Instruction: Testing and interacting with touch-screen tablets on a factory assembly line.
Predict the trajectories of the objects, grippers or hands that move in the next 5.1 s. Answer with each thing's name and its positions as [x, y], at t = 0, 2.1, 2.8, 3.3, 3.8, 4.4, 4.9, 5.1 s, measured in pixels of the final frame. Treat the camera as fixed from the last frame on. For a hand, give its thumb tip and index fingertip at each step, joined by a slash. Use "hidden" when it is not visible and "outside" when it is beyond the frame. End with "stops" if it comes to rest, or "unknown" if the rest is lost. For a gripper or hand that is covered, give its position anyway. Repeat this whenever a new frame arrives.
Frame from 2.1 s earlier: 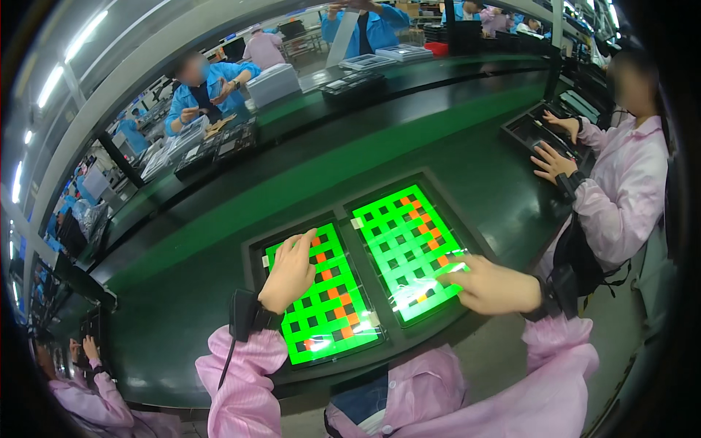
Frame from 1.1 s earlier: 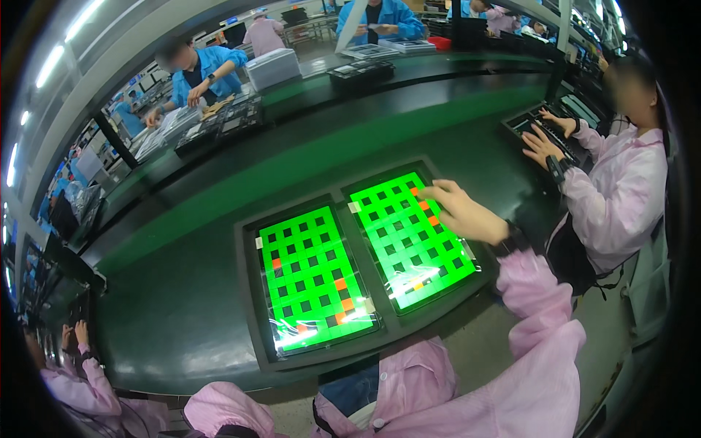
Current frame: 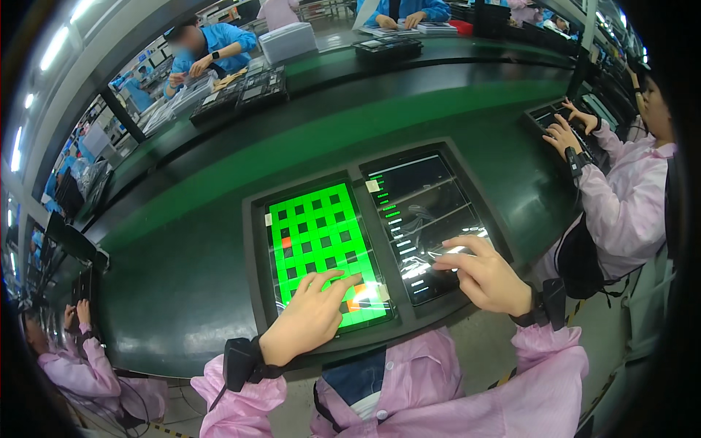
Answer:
black foam tray with two tablets: [376, 243] [288, 113] [185, 152] stops
left hand: [333, 311]/[360, 280] [239, 262]/[239, 253] [286, 216]/[283, 220] [285, 225]/[282, 225] [284, 228]/[281, 228] stops
right hand: [462, 277]/[441, 263] [324, 157]/[334, 127] [293, 226]/[284, 216] [290, 228]/[281, 217] stops

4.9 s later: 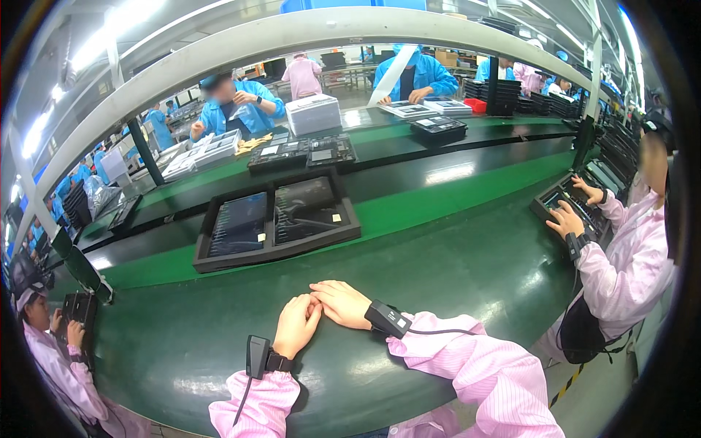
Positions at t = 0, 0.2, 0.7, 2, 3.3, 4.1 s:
black foam tray with two tablets: [571, 207] [571, 207] [571, 207] [484, 254] [380, 314] [364, 321]
left hand: [319, 306]/[316, 305] [319, 307]/[316, 306] [317, 308]/[313, 306] [313, 307]/[310, 307] [248, 299]/[248, 297] [245, 297]/[246, 296]

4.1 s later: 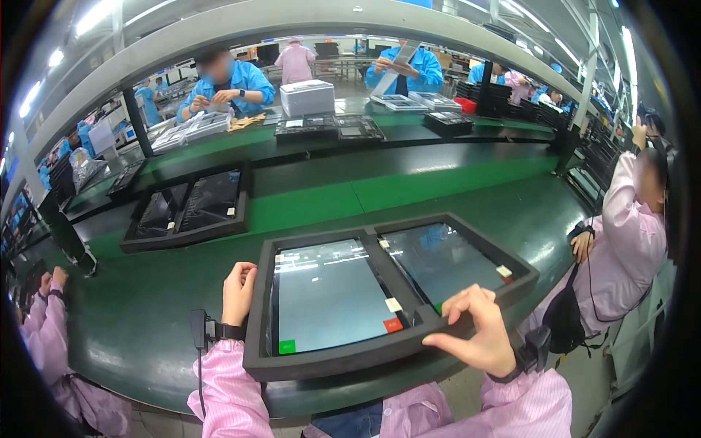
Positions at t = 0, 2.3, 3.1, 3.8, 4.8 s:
black foam tray with two tablets: [390, 285] [369, 303] stops
left hand: [253, 267]/[253, 267] [232, 261]/[239, 264] [231, 261]/[237, 263] [348, 306]/[373, 294] [257, 261]/[265, 246]
right hand: [426, 343]/[451, 321] [451, 343]/[457, 340] [484, 295]/[489, 291] [471, 313]/[476, 309] [400, 355]/[392, 340]

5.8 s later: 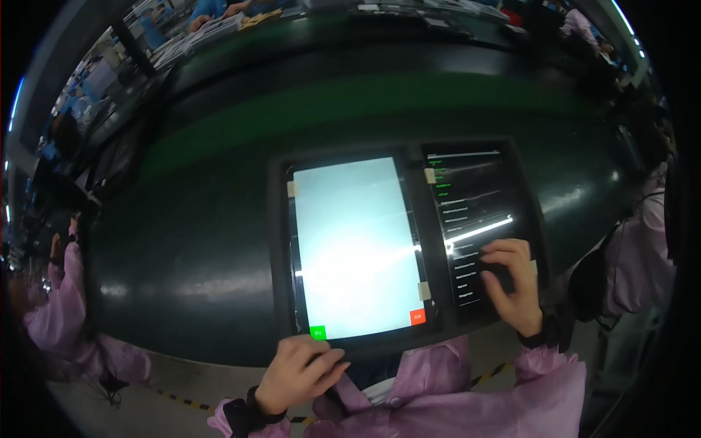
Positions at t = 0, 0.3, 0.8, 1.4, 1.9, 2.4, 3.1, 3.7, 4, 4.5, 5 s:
left hand: [338, 366]/[340, 348] [313, 364]/[312, 341] [290, 255]/[290, 223] [281, 237]/[280, 195] [283, 204]/[289, 176] [289, 210]/[297, 181] [349, 301]/[362, 272] [376, 339]/[415, 308] [380, 343]/[415, 308] [341, 232]/[360, 197] [353, 189]/[373, 160]
right hand: [489, 275]/[488, 261] [505, 277]/[507, 267] [497, 216]/[487, 195] [506, 201]/[497, 175] [461, 184]/[444, 163] [464, 188]/[445, 169] [513, 247]/[498, 225] [535, 288]/[523, 261] [540, 300]/[530, 273] [529, 222]/[522, 192] [510, 182]/[502, 159]

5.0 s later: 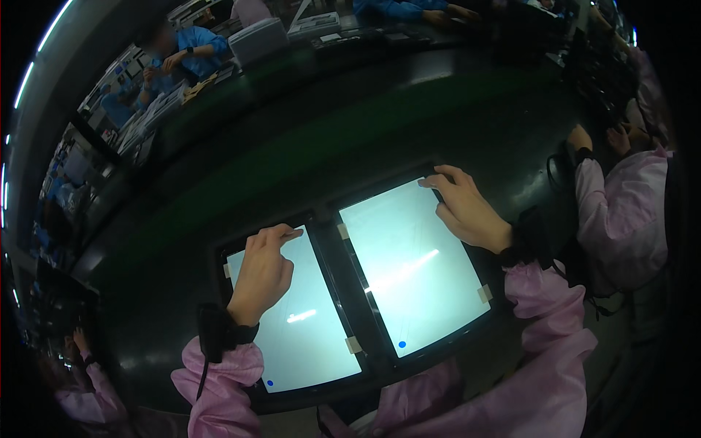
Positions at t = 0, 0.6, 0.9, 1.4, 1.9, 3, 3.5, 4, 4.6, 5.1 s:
left hand: [278, 261]/[287, 231] [274, 289]/[282, 261] [268, 334]/[272, 309] [264, 395]/[269, 368] [260, 398]/[266, 375] [270, 325]/[274, 299] [260, 395]/[262, 371] [247, 393]/[240, 365] [244, 332]/[234, 306] [237, 331]/[225, 300]
right hand: [443, 205]/[429, 183] [446, 256]/[428, 233] [444, 312]/[419, 291] [438, 357]/[410, 332] [440, 364]/[415, 345] [460, 313]/[460, 290] [462, 311]/[458, 287] [468, 302]/[459, 274] [432, 258]/[419, 242] [429, 243]/[424, 222]

